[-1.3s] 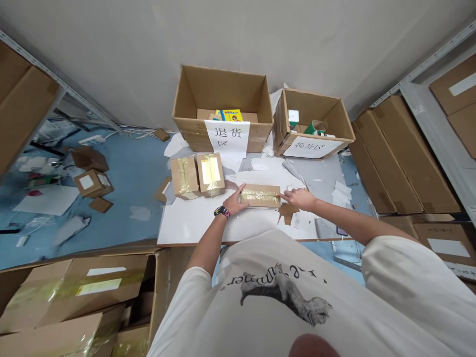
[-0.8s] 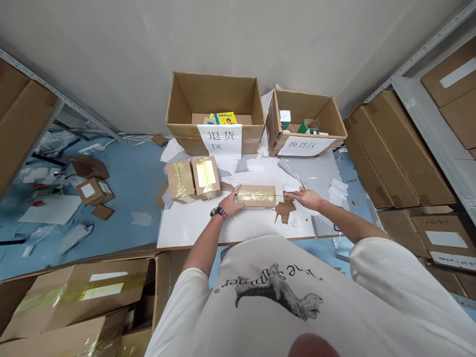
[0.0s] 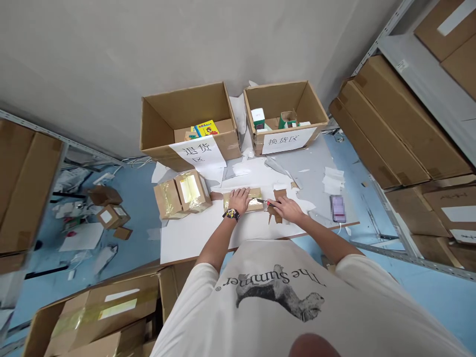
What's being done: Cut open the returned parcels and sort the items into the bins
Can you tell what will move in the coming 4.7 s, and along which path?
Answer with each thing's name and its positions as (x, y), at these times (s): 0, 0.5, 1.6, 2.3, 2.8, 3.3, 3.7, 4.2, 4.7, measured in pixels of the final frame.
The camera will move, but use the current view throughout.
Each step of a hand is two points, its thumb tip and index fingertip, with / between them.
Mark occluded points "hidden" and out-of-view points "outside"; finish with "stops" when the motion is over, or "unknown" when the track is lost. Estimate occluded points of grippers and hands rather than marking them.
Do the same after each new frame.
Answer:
small oblong taped cardboard parcel: (244, 200) (243, 202) (242, 202) (241, 202) (243, 201) (253, 203) (258, 205) stops
red and black utility knife: (271, 203) (283, 184) (276, 199) (265, 198) (280, 203) (256, 202) (235, 201) (229, 215) (230, 215)
left hand: (250, 197)/(251, 188) (252, 201)/(254, 196) (255, 213)/(255, 202) (253, 210)/(252, 203) (253, 205)/(253, 194) (241, 209)/(239, 197) (239, 207)/(242, 205) (225, 220)/(228, 215) (229, 217)/(231, 213)
right hand: (274, 208)/(267, 200) (286, 187)/(281, 183) (271, 197)/(271, 201) (266, 197)/(265, 199) (281, 201)/(279, 204) unknown

